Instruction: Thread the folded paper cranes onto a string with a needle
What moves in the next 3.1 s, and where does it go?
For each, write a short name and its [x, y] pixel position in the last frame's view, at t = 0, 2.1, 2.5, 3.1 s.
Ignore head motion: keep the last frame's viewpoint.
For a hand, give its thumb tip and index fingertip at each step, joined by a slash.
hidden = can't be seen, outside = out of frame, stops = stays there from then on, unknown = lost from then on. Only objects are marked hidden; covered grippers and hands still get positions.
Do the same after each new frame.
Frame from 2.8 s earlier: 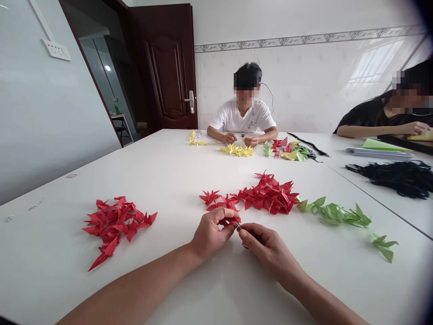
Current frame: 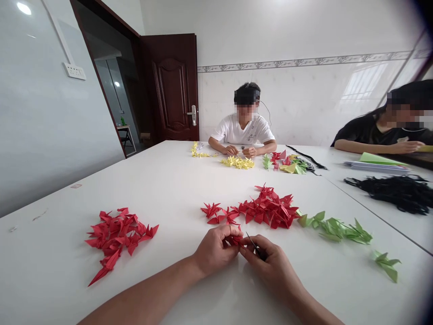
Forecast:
red paper crane: [235, 241] [125, 218] hidden hidden
red paper crane: hidden [264, 236] [263, 230] [240, 237]
dark-handled needle tool: [258, 249] [282, 228] [278, 227] [267, 238]
left hand: [240, 248]/[246, 239] [114, 215]/[129, 210] [130, 202]/[134, 204] [244, 228]/[242, 243]
right hand: [241, 246]/[240, 247] [264, 229]/[264, 225] [263, 224]/[261, 222] [253, 231]/[249, 231]

